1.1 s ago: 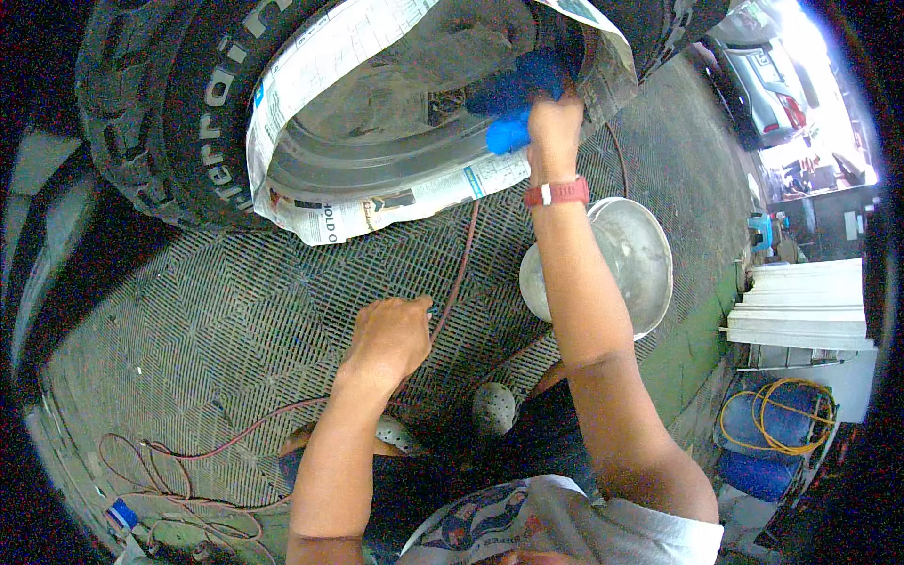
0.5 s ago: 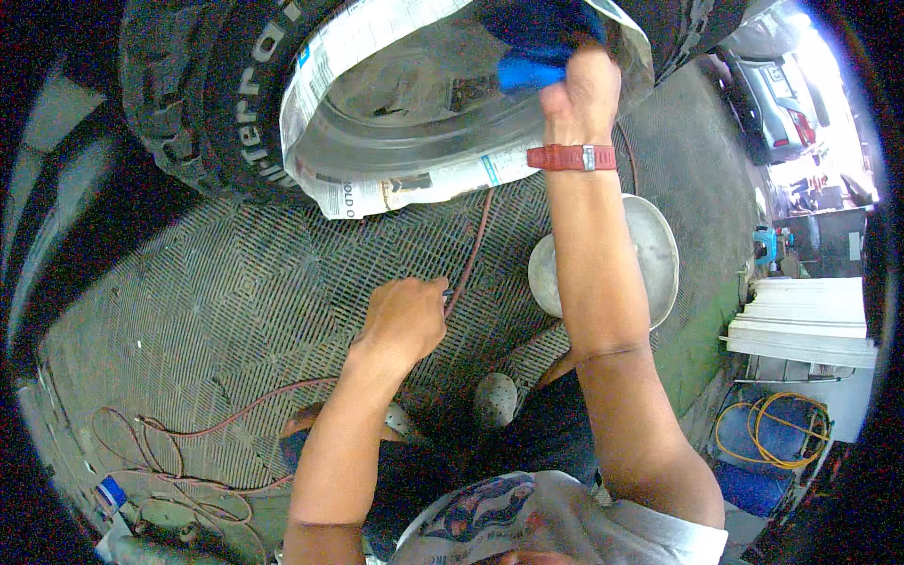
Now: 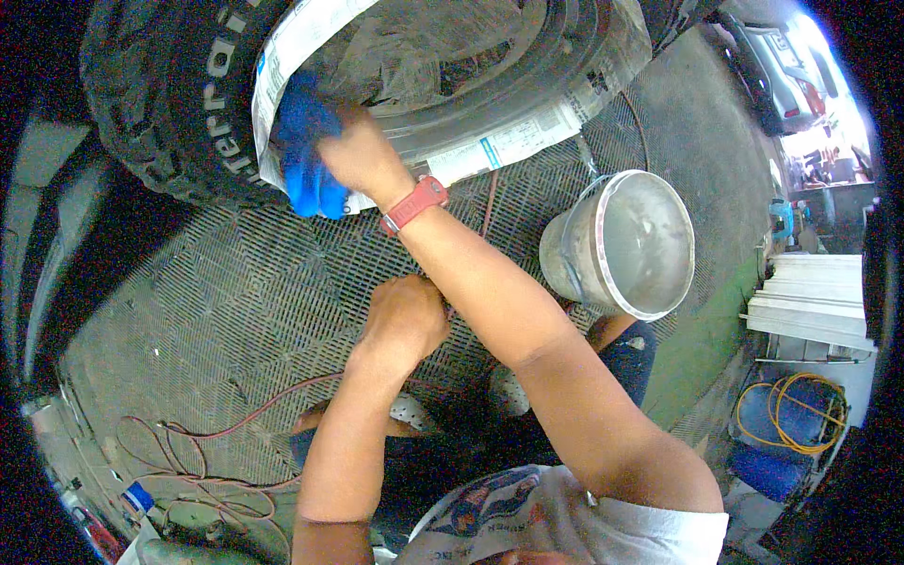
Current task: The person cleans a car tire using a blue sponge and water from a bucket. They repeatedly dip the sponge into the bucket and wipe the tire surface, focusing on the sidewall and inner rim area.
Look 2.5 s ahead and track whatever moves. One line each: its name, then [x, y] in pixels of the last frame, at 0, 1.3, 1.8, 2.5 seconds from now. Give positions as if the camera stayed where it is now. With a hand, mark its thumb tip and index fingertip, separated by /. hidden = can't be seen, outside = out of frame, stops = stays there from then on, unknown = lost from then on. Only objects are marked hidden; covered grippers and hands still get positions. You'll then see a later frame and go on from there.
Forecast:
blue cloth: [308, 145] [477, 244] [495, 269] [474, 224]
small gray and yellow sponge: hidden [438, 231] [617, 195] hidden
left hand: [431, 307]/[428, 297] [428, 197]/[455, 213] [502, 254]/[485, 248] [484, 246]/[462, 244]
right hand: [319, 135]/[309, 103] [486, 233]/[496, 194] [615, 215]/[622, 196] [659, 325]/[657, 321]

